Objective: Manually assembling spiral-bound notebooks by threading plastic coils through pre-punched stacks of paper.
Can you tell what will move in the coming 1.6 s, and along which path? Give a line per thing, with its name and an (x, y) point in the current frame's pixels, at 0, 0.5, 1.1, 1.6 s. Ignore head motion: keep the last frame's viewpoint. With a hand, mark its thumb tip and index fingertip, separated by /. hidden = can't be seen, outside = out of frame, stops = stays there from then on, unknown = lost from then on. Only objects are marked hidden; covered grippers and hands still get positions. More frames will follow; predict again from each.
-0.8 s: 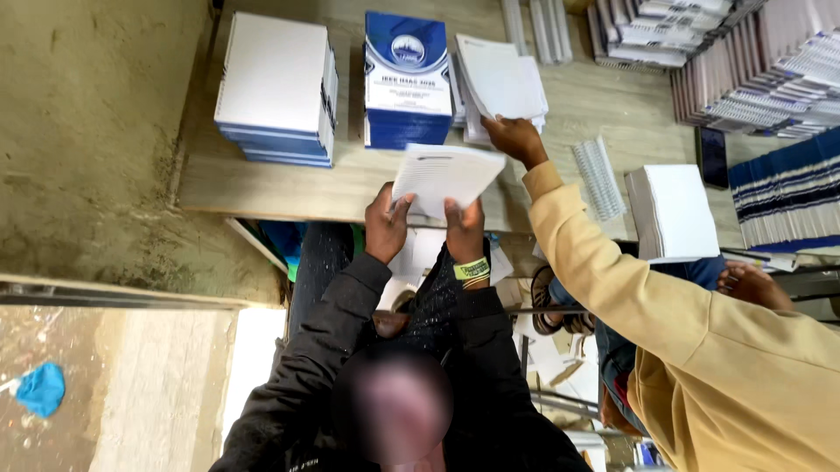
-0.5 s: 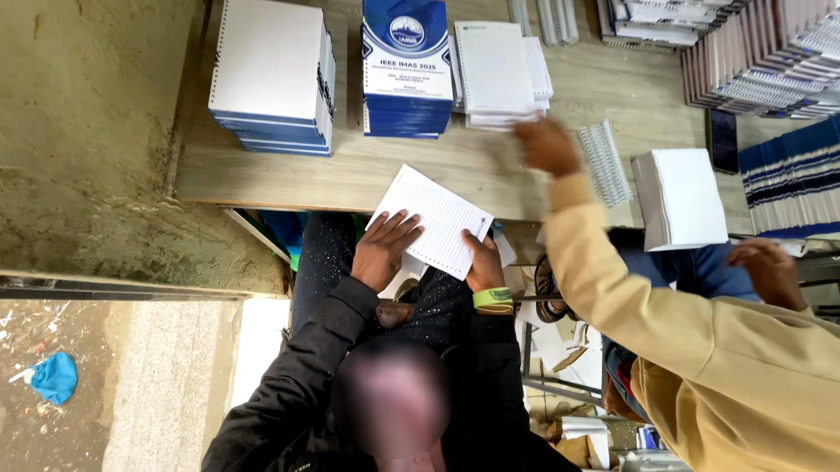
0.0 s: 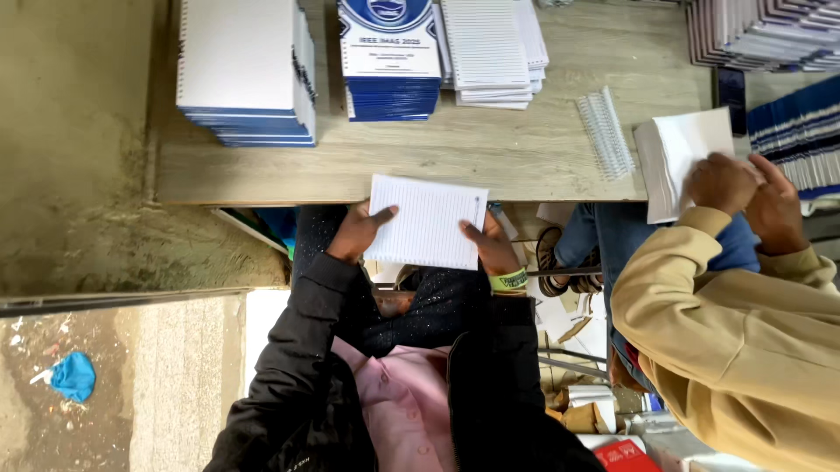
stack of punched lined paper: (427, 222) (443, 163) (420, 187) (420, 197)
bunch of clear plastic coils: (605, 134) (605, 134) (586, 105) (567, 120)
left hand: (403, 205)/(401, 211) (405, 168)/(395, 163) (387, 212)/(390, 214) (385, 218)/(388, 219)
right hand: (462, 218)/(462, 202) (473, 178)/(476, 162) (589, 126)/(599, 123) (614, 119)/(632, 116)

